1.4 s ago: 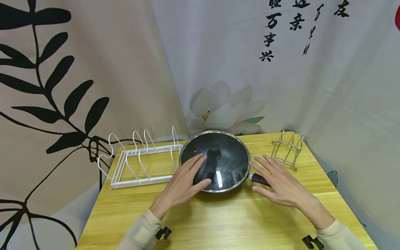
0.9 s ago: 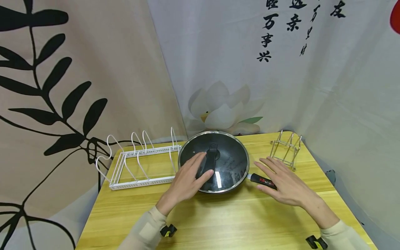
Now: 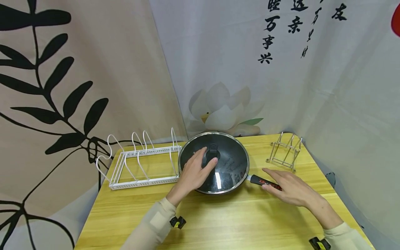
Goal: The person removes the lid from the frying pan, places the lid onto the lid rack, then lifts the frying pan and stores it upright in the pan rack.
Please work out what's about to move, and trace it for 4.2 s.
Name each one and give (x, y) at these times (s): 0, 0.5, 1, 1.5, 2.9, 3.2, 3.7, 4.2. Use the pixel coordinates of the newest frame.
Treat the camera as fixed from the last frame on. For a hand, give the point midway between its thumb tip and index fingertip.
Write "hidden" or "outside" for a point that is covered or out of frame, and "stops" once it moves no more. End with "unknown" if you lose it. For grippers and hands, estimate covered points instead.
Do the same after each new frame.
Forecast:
left hand: (208, 152) (209, 150) (211, 149) (210, 148) (214, 163) (214, 163) (211, 163) (210, 163)
right hand: (259, 177) (260, 180) (260, 184) (259, 187) (262, 189) stops

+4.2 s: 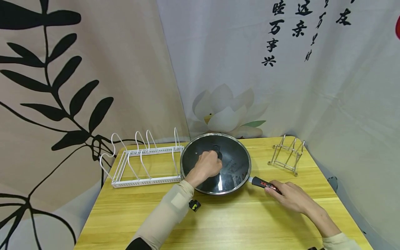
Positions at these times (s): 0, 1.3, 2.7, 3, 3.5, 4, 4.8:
glass pan lid with black handle: (216, 162) (216, 162) (218, 158) (221, 156) (225, 153) (227, 151) (230, 148)
left hand: (212, 163) (211, 160) (209, 151) (211, 149) (213, 146) stops

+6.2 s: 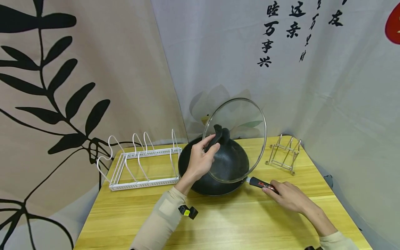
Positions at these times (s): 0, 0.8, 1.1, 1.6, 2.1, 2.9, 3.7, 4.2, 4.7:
glass pan lid with black handle: (235, 140) (239, 138) (240, 137) (239, 135) (239, 135) (240, 133) (242, 131) (243, 131) (248, 130)
left hand: (214, 139) (217, 137) (217, 137) (217, 135) (217, 136) (219, 134) (220, 133) (221, 132) (225, 132)
right hand: (263, 192) (263, 192) (263, 192) (263, 192) (263, 192) (263, 192) (261, 187) (261, 182) (266, 178)

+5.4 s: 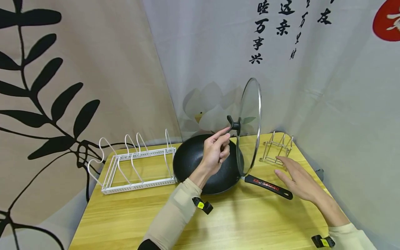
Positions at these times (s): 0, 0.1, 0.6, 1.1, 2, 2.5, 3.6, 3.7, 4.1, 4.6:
glass pan lid with black handle: (249, 127) (251, 127) (258, 128) (265, 127) (275, 127) (277, 125) (284, 122) (285, 122) stops
left hand: (226, 130) (228, 130) (235, 131) (241, 130) (250, 129) (252, 127) (260, 124) stops
right hand: (272, 163) (274, 161) (282, 152) (288, 146) (289, 142) stops

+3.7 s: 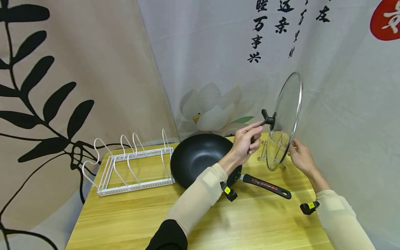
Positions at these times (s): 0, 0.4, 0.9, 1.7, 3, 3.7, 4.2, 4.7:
glass pan lid with black handle: (284, 122) (286, 122) (287, 121) (291, 120) (291, 124) (289, 129) (288, 132) (287, 132)
left hand: (259, 123) (260, 123) (261, 122) (267, 121) (268, 124) (269, 128) stops

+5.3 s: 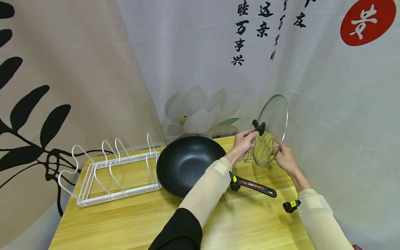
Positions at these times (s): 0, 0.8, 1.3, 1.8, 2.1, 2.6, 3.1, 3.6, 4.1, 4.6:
glass pan lid with black handle: (271, 131) (271, 130) (270, 129) (273, 130) (276, 132) (281, 134) stops
left hand: (253, 129) (254, 129) (251, 130) (255, 130) (257, 130) (263, 132) stops

